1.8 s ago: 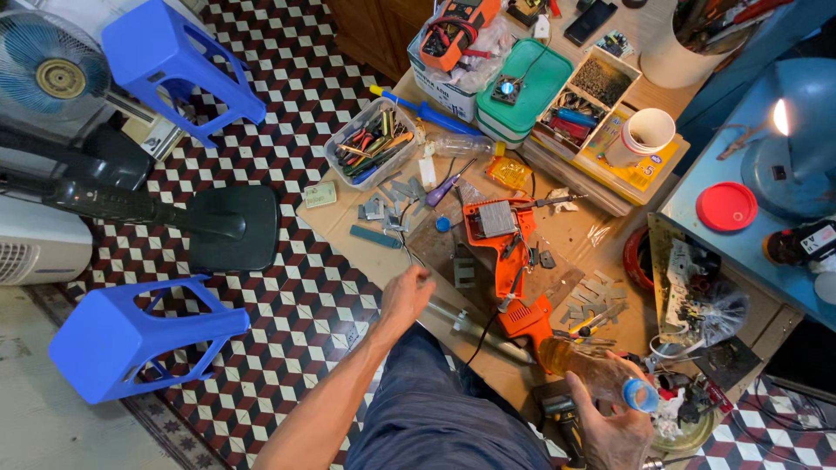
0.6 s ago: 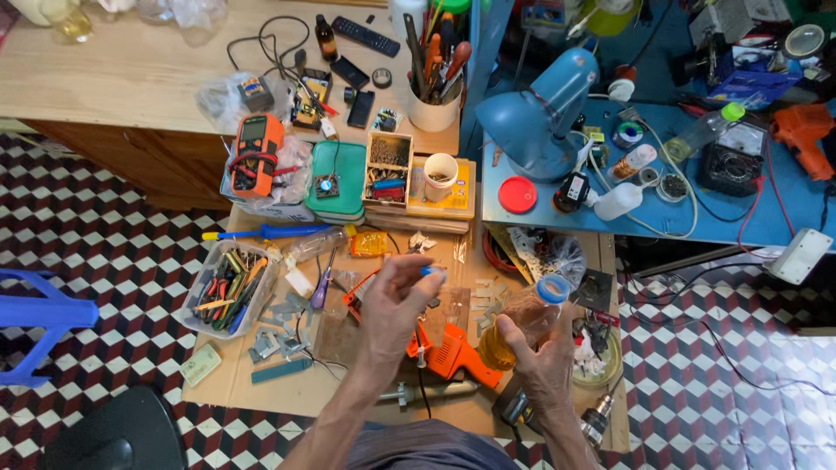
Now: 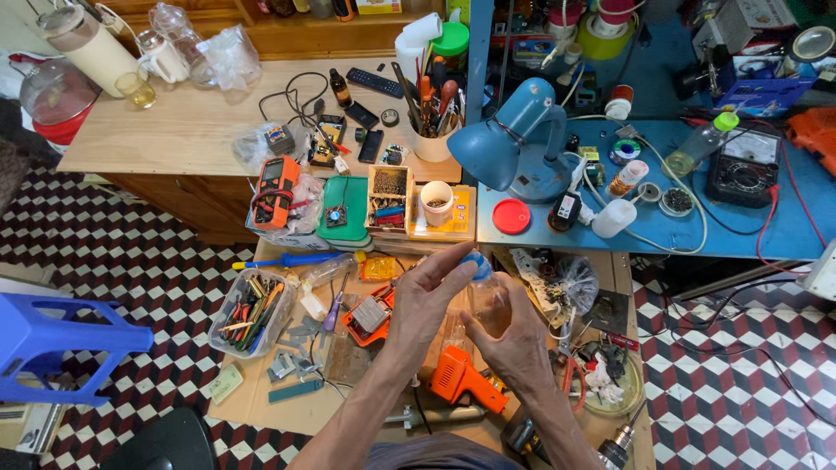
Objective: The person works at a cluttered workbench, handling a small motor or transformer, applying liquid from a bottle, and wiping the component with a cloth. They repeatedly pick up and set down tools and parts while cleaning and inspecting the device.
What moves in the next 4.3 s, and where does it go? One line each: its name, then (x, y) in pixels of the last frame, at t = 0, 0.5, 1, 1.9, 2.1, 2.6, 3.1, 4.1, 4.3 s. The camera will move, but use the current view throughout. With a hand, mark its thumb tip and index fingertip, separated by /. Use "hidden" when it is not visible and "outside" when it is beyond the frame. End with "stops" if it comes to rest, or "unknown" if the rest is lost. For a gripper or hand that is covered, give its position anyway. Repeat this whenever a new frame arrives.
clear plastic bottle of yellow liquid: (490, 311) (484, 311) (489, 354) (466, 318) (467, 329) (474, 334) (481, 325) (523, 304) (526, 313)
blue bottle cap: (475, 264) (461, 262) (457, 274) (446, 261) (448, 261) (451, 263) (480, 250) (569, 251) (574, 258)
left hand: (471, 268)/(470, 244) (455, 264)/(459, 246) (447, 269)/(462, 258) (442, 256)/(453, 243) (445, 256)/(455, 242) (447, 257)/(454, 248) (430, 254)/(455, 234) (512, 349)/(504, 298) (513, 372)/(525, 322)
right hand: (463, 318)/(495, 276) (458, 319)/(482, 275) (463, 329)/(458, 312) (438, 312)/(470, 276) (436, 313)/(461, 279) (440, 314)/(464, 281) (474, 312)/(465, 273) (586, 247)/(572, 234) (593, 251)/(572, 240)

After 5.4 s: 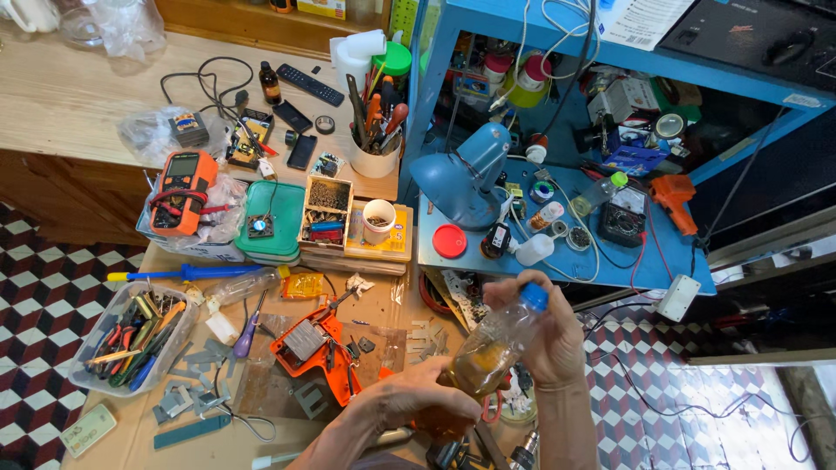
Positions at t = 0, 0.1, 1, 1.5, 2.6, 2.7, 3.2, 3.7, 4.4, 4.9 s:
clear plastic bottle of yellow liquid: (486, 359) (489, 364) (487, 351) (294, 312) (489, 64) outside outside hidden hidden hidden
blue bottle cap: (533, 296) (542, 304) (367, 275) (279, 261) outside outside hidden hidden hidden hidden
left hand: (473, 411)/(495, 389) (471, 413)/(499, 400) (473, 371)/(462, 337) (325, 327)/(310, 308) (512, 101)/(484, 71) outside outside (313, 132)/(325, 153) (290, 366)/(275, 343) (313, 390)/(280, 335)
right hand: (556, 287)/(523, 280) (567, 293)/(527, 293) (535, 304)/(522, 317) (427, 302)/(424, 284) (479, 185)/(521, 136) (512, 195)/(530, 161) (470, 301)/(476, 286) (456, 337)/(446, 349) (365, 385)/(383, 371) (346, 407)/(382, 367)

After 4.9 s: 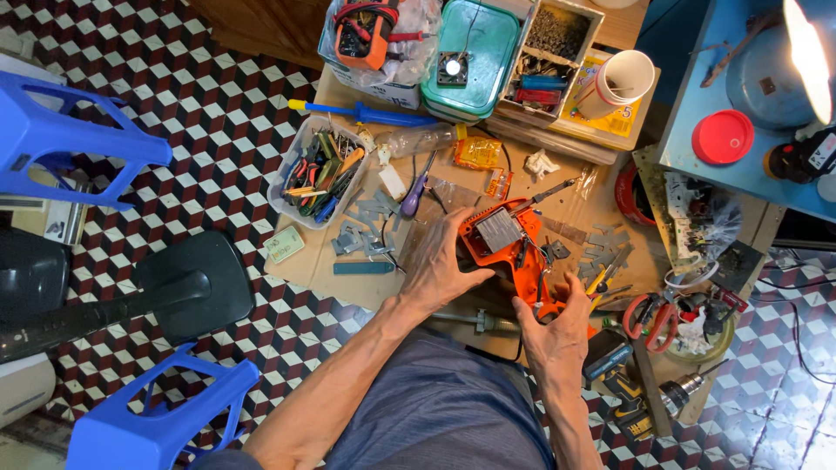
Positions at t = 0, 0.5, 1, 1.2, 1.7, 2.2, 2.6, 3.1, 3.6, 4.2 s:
opened orange soldering gun with transformer: (509, 243) (506, 246) (518, 252) (527, 250) (536, 241) (538, 240) (536, 237) (533, 235) (534, 234) (525, 240)
left hand: (490, 274)/(468, 206) (498, 271)/(477, 212) (506, 257)/(490, 214) (508, 256)/(494, 213) (508, 247)/(497, 213) (507, 248)/(499, 212) (504, 248)/(494, 216) stops
right hand: (518, 301)/(572, 274) (510, 303)/(556, 277) (510, 305)/(548, 283) (512, 302)/(548, 281) (513, 297)/(543, 277) (512, 299)/(543, 279) (511, 299)/(541, 278) (510, 301)/(539, 279) (512, 301)/(540, 277) (502, 308)/(532, 288)

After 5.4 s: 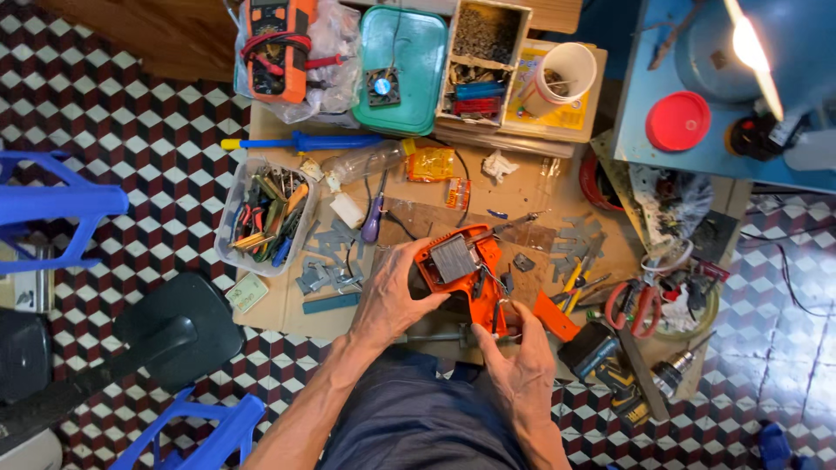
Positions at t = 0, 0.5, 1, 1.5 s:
opened orange soldering gun with transformer: (465, 270) (480, 274) (478, 275) (482, 260)
dark bottle with white label: (763, 136) (763, 136) outside (691, 290)
left hand: (445, 296)/(425, 238) (457, 298)/(440, 233) (458, 306)/(434, 242) (464, 291)/(440, 232)
right hand: (481, 329)/(520, 305) (660, 343)/(655, 330) (803, 92)/outside (663, 274)/(731, 246)

